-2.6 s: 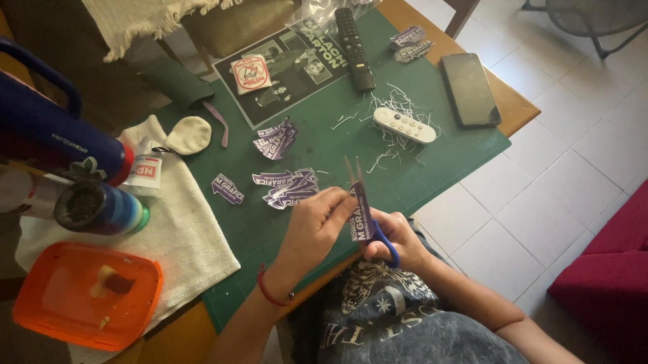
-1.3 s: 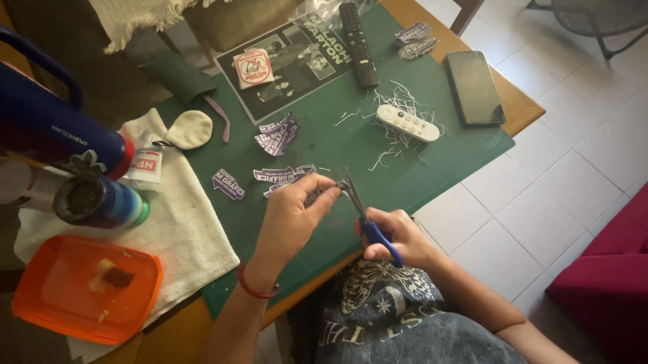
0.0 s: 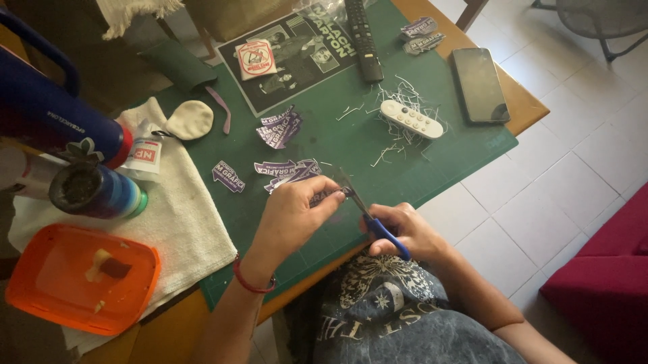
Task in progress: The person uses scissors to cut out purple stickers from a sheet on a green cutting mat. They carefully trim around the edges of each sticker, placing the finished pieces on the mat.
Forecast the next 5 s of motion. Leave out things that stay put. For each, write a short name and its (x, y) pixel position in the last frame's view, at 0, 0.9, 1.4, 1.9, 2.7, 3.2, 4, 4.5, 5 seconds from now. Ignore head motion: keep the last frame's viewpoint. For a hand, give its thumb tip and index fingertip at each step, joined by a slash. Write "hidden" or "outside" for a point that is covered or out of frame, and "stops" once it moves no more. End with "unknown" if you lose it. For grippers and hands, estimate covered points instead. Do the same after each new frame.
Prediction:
purple arrow sticker: (335, 193) (338, 178) (338, 183) (339, 181) (345, 172) (352, 175) (357, 174) (371, 176) (370, 175)
left hand: (341, 198)/(341, 196) (345, 179)/(345, 203) (345, 181)/(339, 210) (348, 186)/(341, 211) (345, 182)/(347, 192) (352, 185)/(350, 195) (359, 192)/(355, 196) (352, 186)/(350, 193) (353, 187)/(350, 195)

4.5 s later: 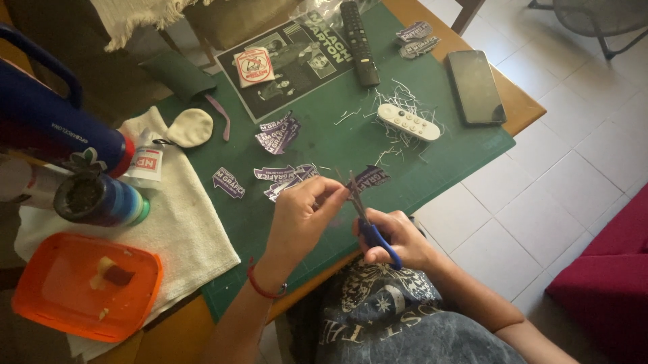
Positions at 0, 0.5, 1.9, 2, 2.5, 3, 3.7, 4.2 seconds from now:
purple arrow sticker: (366, 180) (364, 178) (352, 183) (351, 183) (351, 180) (354, 185) stops
left hand: (347, 190)/(345, 197) (348, 191)/(346, 198) (357, 191)/(354, 204) (356, 191)/(354, 204) (353, 192)/(352, 203) (353, 190)/(351, 199) (353, 190)/(351, 202) (358, 196)/(353, 210)
right hand: (360, 263)/(358, 243) (362, 261)/(360, 241) (374, 259)/(356, 237) stops

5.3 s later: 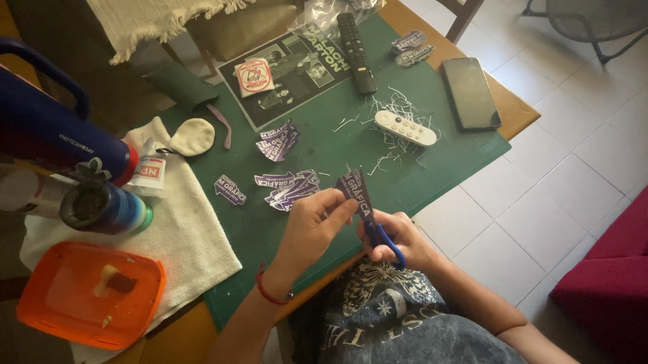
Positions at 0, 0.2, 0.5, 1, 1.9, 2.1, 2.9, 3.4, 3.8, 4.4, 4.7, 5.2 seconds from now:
purple arrow sticker: (355, 193) (354, 194) (350, 198) (358, 204) (356, 204) (355, 205) (353, 206) (351, 206) (350, 206) (350, 207) (361, 206) (362, 208)

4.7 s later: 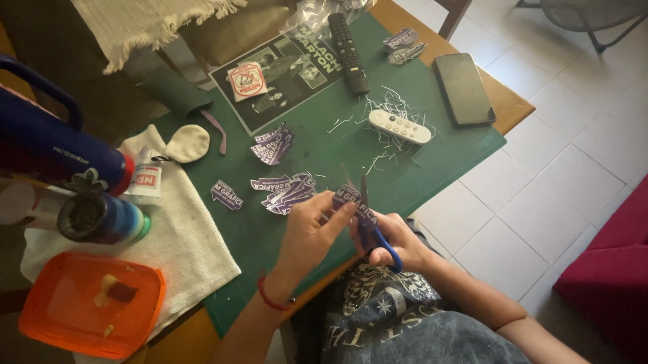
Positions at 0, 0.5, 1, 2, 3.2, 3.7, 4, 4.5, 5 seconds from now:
purple arrow sticker: (353, 205) (355, 206) (354, 204) (351, 212) (351, 214) (352, 214) (354, 216) stops
left hand: (356, 205)/(351, 219) (356, 205)/(351, 224) (351, 204)/(347, 219) (347, 199)/(344, 218) (344, 198)/(342, 218) (345, 198)/(342, 219) (347, 199)/(345, 221) (351, 202)/(347, 223) (351, 204)/(346, 226)

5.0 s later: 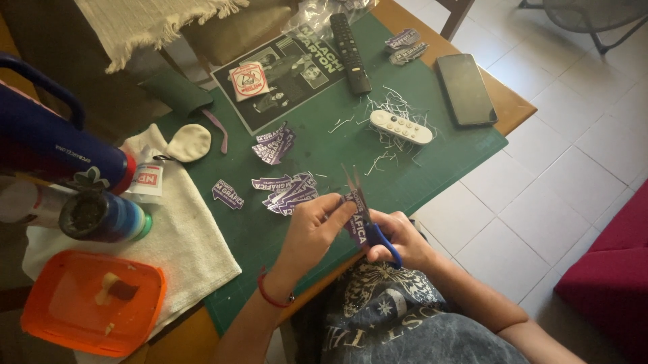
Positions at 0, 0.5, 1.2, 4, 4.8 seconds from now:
blue-handled scissors: (368, 218) (368, 218) (368, 217) (367, 192) (369, 190)
purple arrow sticker: (357, 218) (356, 219) (352, 219) (274, 149) (274, 149)
left hand: (352, 204)/(348, 227) (352, 204)/(346, 225) (355, 208)/(352, 221) (371, 348)/(343, 345) (372, 318)/(363, 348)
right hand: (364, 261)/(361, 241) (362, 258)/(362, 239) (366, 260)/(361, 241) (359, 214)/(350, 210) (362, 214)/(351, 210)

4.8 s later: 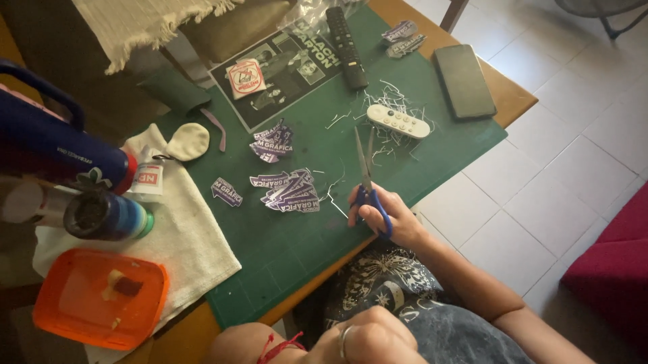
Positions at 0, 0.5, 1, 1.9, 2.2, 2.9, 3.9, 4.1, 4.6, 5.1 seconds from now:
blue-handled scissors: (368, 186) (365, 188) (364, 185) (395, 159) (377, 183) (380, 192) (344, 220) stops
purple arrow sticker: (227, 192) (227, 192) (227, 192) (232, 183) (330, 207) (332, 195) (319, 187) stops
long white paper trimming: (333, 197) (333, 197) (333, 197) (325, 164) stops
right hand: (360, 210)/(350, 207) (360, 212)/(350, 208) (355, 207)/(346, 203) (374, 175)/(371, 145) (350, 209)/(353, 182) (352, 214)/(357, 194) (340, 257)/(342, 240) stops

